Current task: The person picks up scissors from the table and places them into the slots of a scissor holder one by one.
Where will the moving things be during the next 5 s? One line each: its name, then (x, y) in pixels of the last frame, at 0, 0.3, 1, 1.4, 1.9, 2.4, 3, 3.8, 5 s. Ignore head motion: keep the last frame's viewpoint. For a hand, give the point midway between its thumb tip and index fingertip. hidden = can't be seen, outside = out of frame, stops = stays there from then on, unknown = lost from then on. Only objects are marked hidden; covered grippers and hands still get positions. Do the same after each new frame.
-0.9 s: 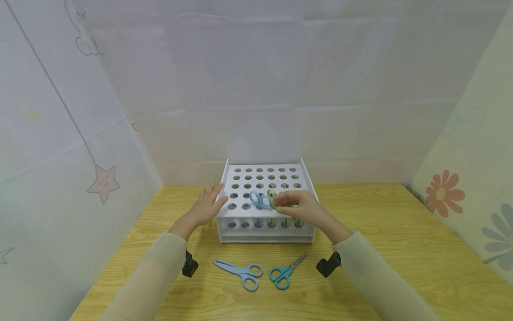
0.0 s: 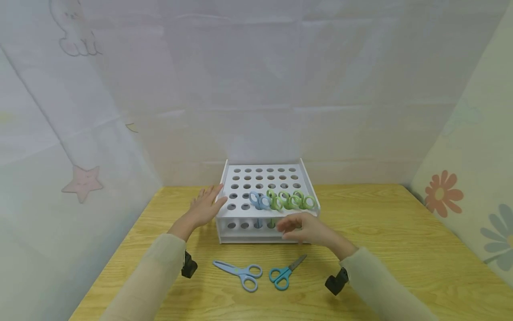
teal-handled scissors: (286, 272) (286, 272) (286, 272) (286, 272) (286, 272) (286, 272) (285, 273) (285, 271) (277, 246)
right hand: (285, 233) (287, 238) (288, 246) (288, 254) (288, 263) (288, 270) (289, 275) (292, 274) (284, 248)

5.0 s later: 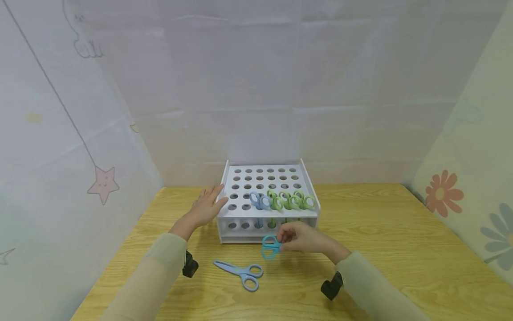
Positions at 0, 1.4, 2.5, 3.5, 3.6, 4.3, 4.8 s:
teal-handled scissors: (277, 246) (272, 225) (264, 208) (257, 198) (257, 198) (253, 193) (251, 194)
right hand: (284, 248) (275, 224) (269, 209) (266, 200) (265, 199) (260, 193) (258, 192)

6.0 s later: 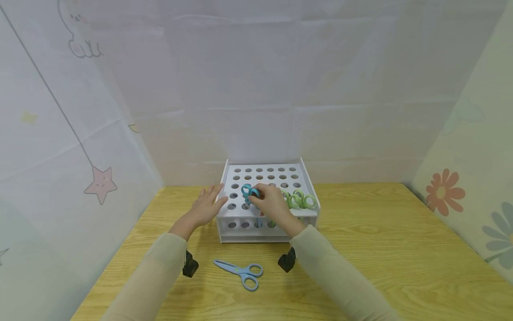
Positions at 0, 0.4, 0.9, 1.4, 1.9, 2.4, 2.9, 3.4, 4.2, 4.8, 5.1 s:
right hand: (253, 197) (254, 199) (253, 199) (252, 200) (253, 200) (255, 198) (256, 201) (258, 214) (260, 227) (258, 237) (258, 241)

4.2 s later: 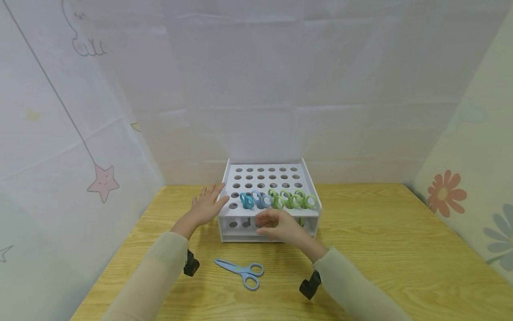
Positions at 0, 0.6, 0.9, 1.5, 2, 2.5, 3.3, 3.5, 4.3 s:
light blue scissors: (242, 271) (242, 271) (242, 271) (242, 271) (242, 271) (242, 271) (242, 272) (243, 268) (249, 241)
right hand: (261, 226) (259, 236) (259, 241) (257, 252) (254, 261) (252, 270) (256, 277) (257, 274) (258, 246)

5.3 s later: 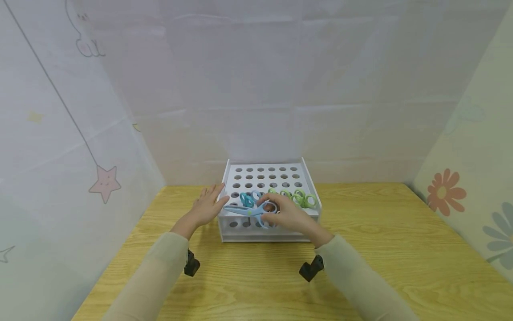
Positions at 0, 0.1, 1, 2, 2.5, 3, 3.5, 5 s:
light blue scissors: (253, 212) (254, 209) (259, 190) (250, 192) (246, 194) (243, 195) (239, 195) (234, 203)
right hand: (264, 213) (265, 209) (270, 187) (262, 181) (257, 182) (253, 184) (250, 185) (245, 190)

